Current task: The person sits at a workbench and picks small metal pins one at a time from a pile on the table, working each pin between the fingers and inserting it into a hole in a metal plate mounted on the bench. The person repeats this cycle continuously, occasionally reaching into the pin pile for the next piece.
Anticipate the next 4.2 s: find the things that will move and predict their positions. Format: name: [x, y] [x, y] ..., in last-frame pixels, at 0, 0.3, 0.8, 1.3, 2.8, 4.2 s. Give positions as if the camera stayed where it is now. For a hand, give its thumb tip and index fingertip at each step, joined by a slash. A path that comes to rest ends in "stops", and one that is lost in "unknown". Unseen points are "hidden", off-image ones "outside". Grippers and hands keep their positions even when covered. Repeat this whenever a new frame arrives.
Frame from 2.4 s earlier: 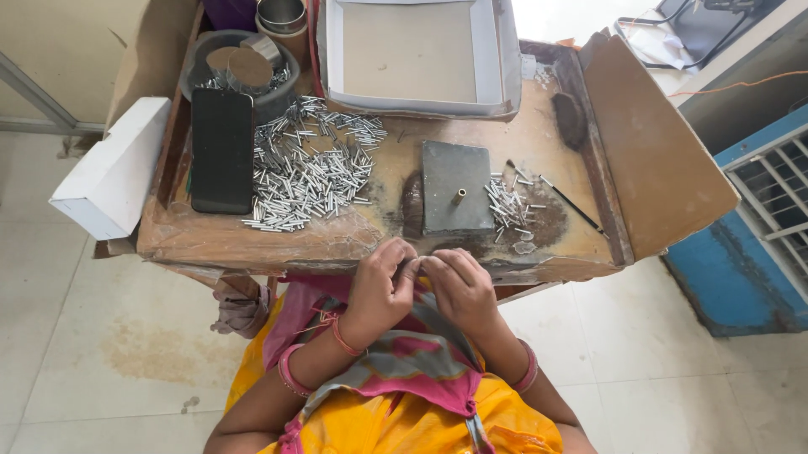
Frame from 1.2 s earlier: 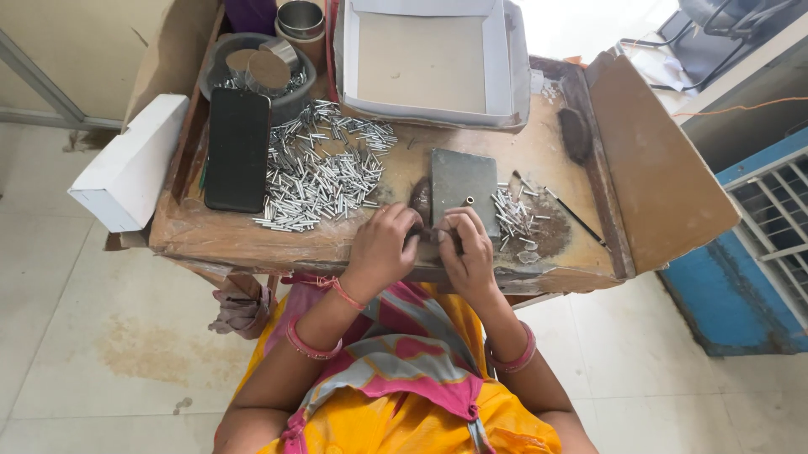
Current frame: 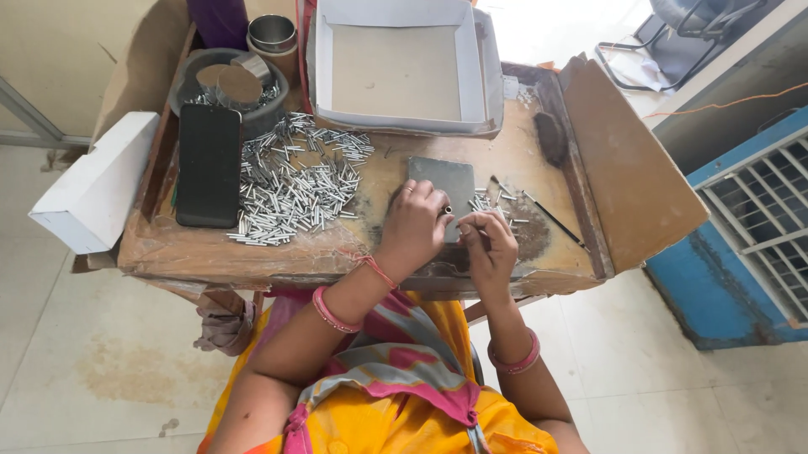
left hand: [449, 218]/[444, 201] [449, 227]/[443, 216] [444, 225]/[441, 215] [446, 228]/[441, 217] [455, 237]/[450, 237] [414, 236]/[417, 230]
right hand: [465, 225]/[465, 222] [462, 209]/[460, 208] [450, 224]/[452, 196] [459, 221]/[458, 200] [476, 231]/[473, 230] [440, 265]/[442, 261]

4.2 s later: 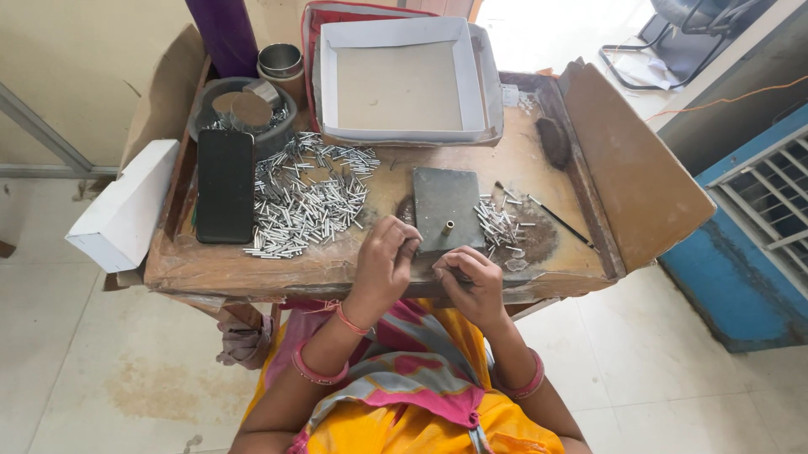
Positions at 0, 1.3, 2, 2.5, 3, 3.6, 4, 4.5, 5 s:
left hand: [413, 243]/[414, 236] [449, 273]/[441, 269] [451, 274]/[442, 272] [454, 274]/[446, 274] [454, 274]/[443, 274] [451, 273]/[443, 279] [455, 275]/[445, 275] [449, 256]/[442, 263] [451, 272]/[409, 203]
right hand: [440, 270]/[441, 266] [474, 275]/[469, 267] [464, 278]/[462, 268] [469, 277]/[467, 264] [463, 278]/[464, 266] [463, 279]/[469, 273] [459, 280]/[465, 273] [455, 269]/[460, 261] [487, 231]/[495, 222]

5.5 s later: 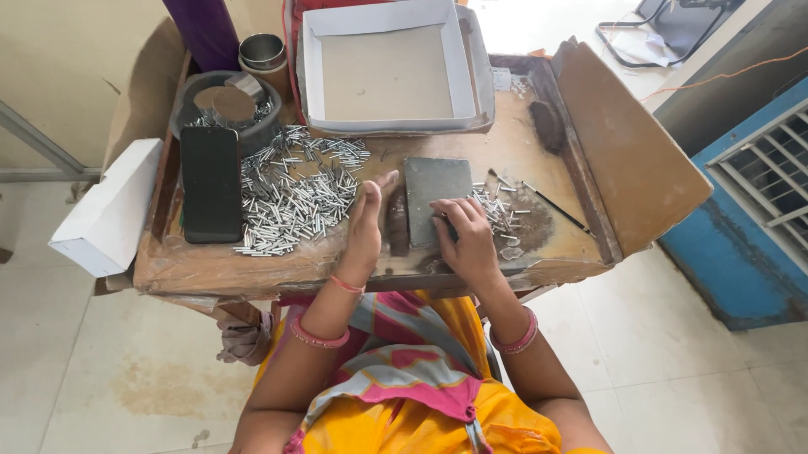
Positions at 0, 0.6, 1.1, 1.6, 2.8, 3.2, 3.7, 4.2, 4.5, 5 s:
left hand: [366, 185]/[394, 174] [385, 210]/[385, 204] [390, 246]/[389, 233] [405, 268]/[414, 237] [358, 243]/[370, 225] [366, 231]/[372, 218] [427, 259]/[427, 249] [424, 281]/[427, 269] [426, 277]/[432, 270] [435, 271]/[428, 266]
right hand: [437, 219]/[434, 206] [399, 245]/[396, 232] [399, 244]/[399, 233] [426, 248]/[424, 249] [428, 264]/[427, 260] [426, 263]/[427, 259] [449, 253]/[444, 254] [449, 275]/[438, 266] [450, 275]/[446, 266] [458, 272]/[457, 267]

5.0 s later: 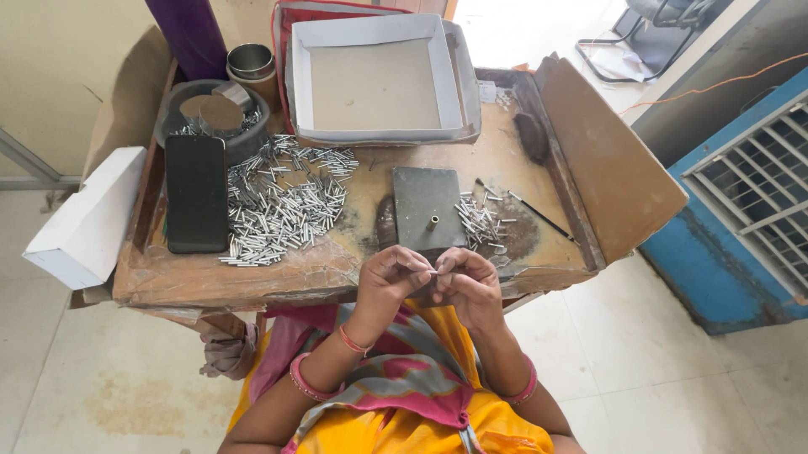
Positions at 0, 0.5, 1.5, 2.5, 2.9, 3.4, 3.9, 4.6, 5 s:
left hand: [426, 275]/[419, 270] [428, 276]/[420, 273] [423, 271]/[422, 278] [429, 275]/[425, 284] [433, 280]/[423, 278] [433, 276]/[428, 289] [434, 278]/[425, 280] stops
right hand: [448, 276]/[447, 270] [445, 278]/[443, 273] [439, 278]/[442, 269] [439, 282]/[445, 277] [440, 281]/[444, 276] [443, 281]/[448, 276] [443, 280]/[444, 274] [443, 284]/[437, 283] [442, 283]/[438, 281]

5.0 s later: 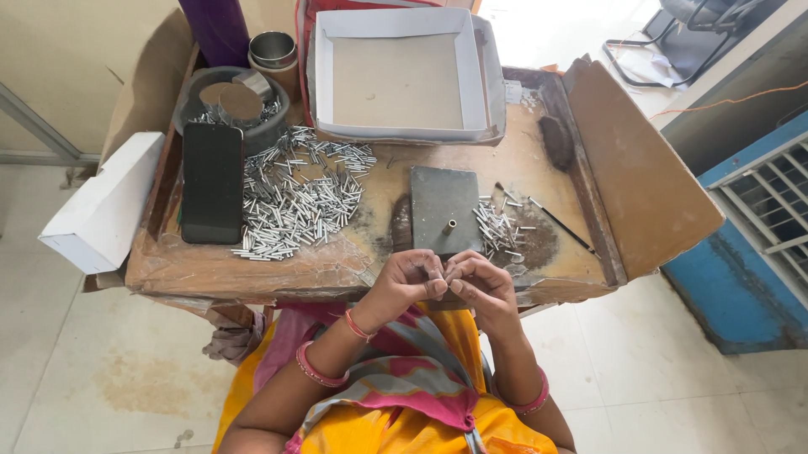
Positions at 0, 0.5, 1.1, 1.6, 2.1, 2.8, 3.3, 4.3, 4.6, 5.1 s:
left hand: [444, 285]/[435, 284] [444, 284]/[433, 283] [446, 284]/[436, 284] [446, 286]/[437, 287] [446, 286]/[437, 288] [444, 283]/[435, 284] [444, 283]/[437, 284] [438, 275]/[429, 276] [438, 277]/[429, 280] [394, 236]/[387, 239]
right hand: [457, 284]/[453, 282] [451, 284]/[451, 280] [454, 285]/[452, 282] [457, 288]/[455, 288] [456, 288]/[454, 288] [456, 287]/[453, 284] [455, 288]/[453, 282] [441, 280]/[446, 270] [446, 280]/[452, 271] [452, 290]/[446, 278]

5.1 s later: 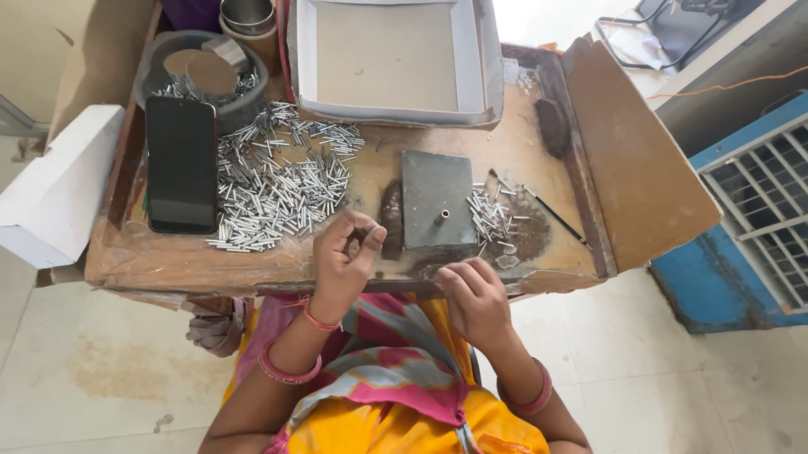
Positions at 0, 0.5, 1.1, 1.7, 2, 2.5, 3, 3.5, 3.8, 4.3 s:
small metal pin: hidden hidden hidden hidden hidden hidden hidden hidden [410, 264] [386, 246]
left hand: [383, 227]/[376, 231] [385, 260]/[387, 238] [376, 258]/[380, 205] [387, 241]/[385, 228] [389, 240]/[386, 227] [377, 232]/[379, 217] [385, 261]/[402, 243] [400, 270]/[401, 263] [399, 271]/[399, 264] [369, 250]/[365, 240]
right hand: [443, 285]/[438, 273] [498, 216]/[498, 209] [397, 248]/[394, 234] [401, 240]/[399, 232] [413, 263]/[413, 256] [405, 282]/[404, 272] [426, 269]/[427, 263] [409, 287]/[408, 266] [415, 267]/[414, 263] [398, 248]/[396, 236]

